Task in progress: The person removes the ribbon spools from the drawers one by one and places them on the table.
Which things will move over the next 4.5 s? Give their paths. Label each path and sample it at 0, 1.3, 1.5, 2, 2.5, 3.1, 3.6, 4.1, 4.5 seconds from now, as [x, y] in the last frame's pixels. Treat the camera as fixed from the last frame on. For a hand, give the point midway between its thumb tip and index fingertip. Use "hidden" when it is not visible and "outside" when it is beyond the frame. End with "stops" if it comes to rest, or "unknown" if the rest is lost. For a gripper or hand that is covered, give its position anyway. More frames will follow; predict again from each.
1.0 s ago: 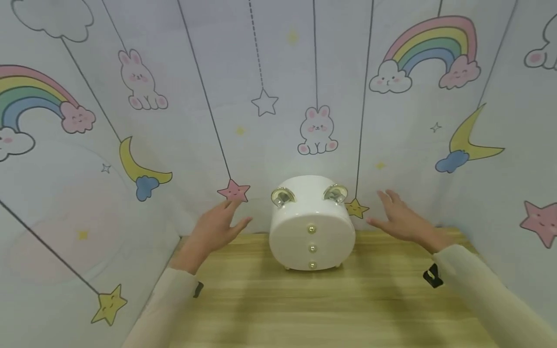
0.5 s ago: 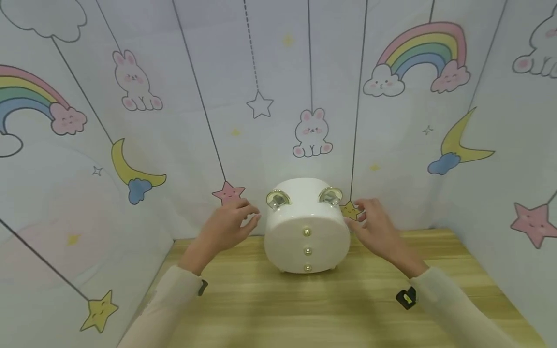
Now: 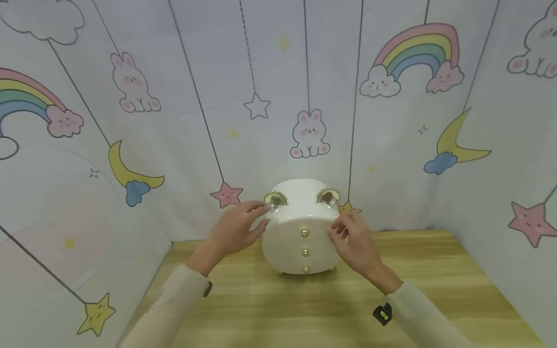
white arched top drawer with gold knob: [305, 231] [305, 232] [305, 232] [305, 232] [305, 232] [306, 233] [306, 237] [307, 242] [308, 247]
left hand: [265, 215] [280, 217] stops
right hand: [324, 230] [298, 236] [298, 236] [298, 234] [297, 235] [299, 237] [301, 244] [302, 252] [302, 258]

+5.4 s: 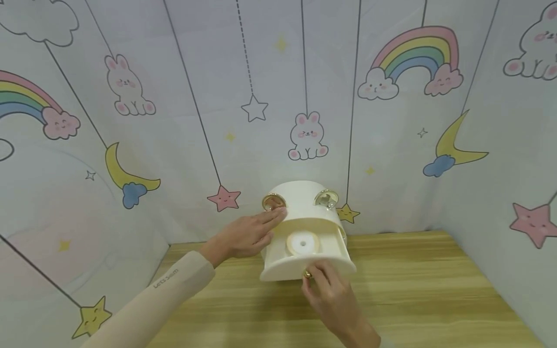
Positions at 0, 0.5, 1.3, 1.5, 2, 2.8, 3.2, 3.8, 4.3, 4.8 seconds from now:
right hand: [302, 272] [300, 275] [299, 277] [305, 271] [322, 253] [319, 235] [311, 234] [301, 242] [292, 247] [287, 249]

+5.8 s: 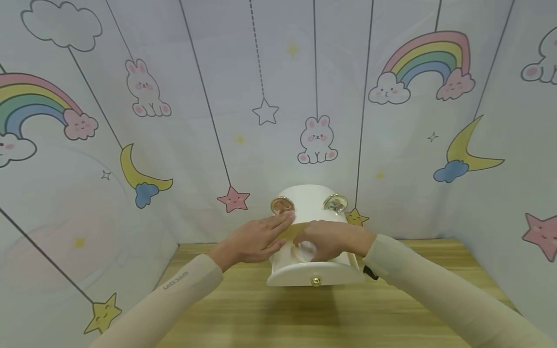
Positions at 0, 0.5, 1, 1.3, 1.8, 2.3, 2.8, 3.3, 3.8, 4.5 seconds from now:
cream ribbon spool: [307, 249] [307, 248] [310, 246] [312, 243] [316, 242] [323, 241] [330, 240] [342, 237] [354, 234] [370, 231]
right hand: [295, 255] [298, 253] [300, 253] [301, 249] [304, 247] [310, 244] [316, 244] [326, 241] [338, 237] [354, 232]

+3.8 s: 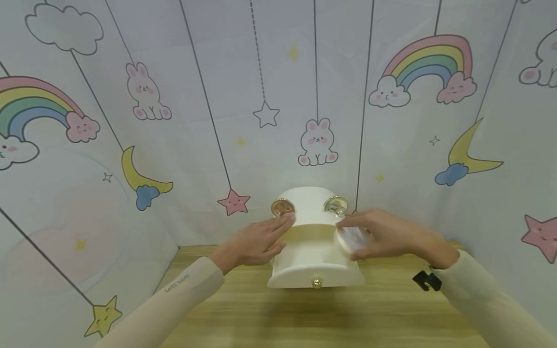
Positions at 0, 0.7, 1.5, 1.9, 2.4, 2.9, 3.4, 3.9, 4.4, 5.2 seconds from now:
cream ribbon spool: [353, 239] [369, 236] [381, 234] [380, 240] [380, 251] [379, 259] stops
right hand: [337, 241] [354, 236] [364, 235] [363, 239] [363, 250] [364, 259] [360, 261] [360, 260] [360, 259] [362, 251]

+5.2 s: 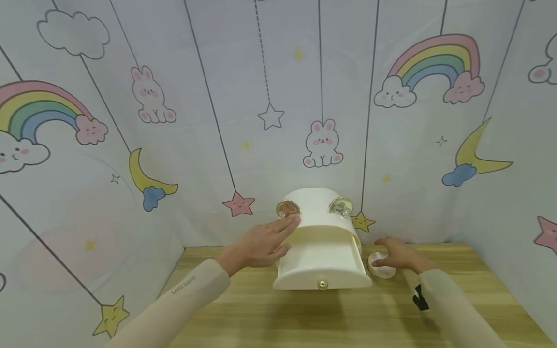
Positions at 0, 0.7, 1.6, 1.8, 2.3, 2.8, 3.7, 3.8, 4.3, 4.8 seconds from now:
white arched top drawer with gold knob: [321, 264] [321, 264] [321, 264] [321, 264] [321, 264] [321, 266] [322, 260] [321, 259] [321, 257] [321, 251]
right hand: [368, 254] [360, 245] [342, 252] [337, 260] [319, 281] [313, 285] [312, 280] [313, 279] [315, 275] [314, 268]

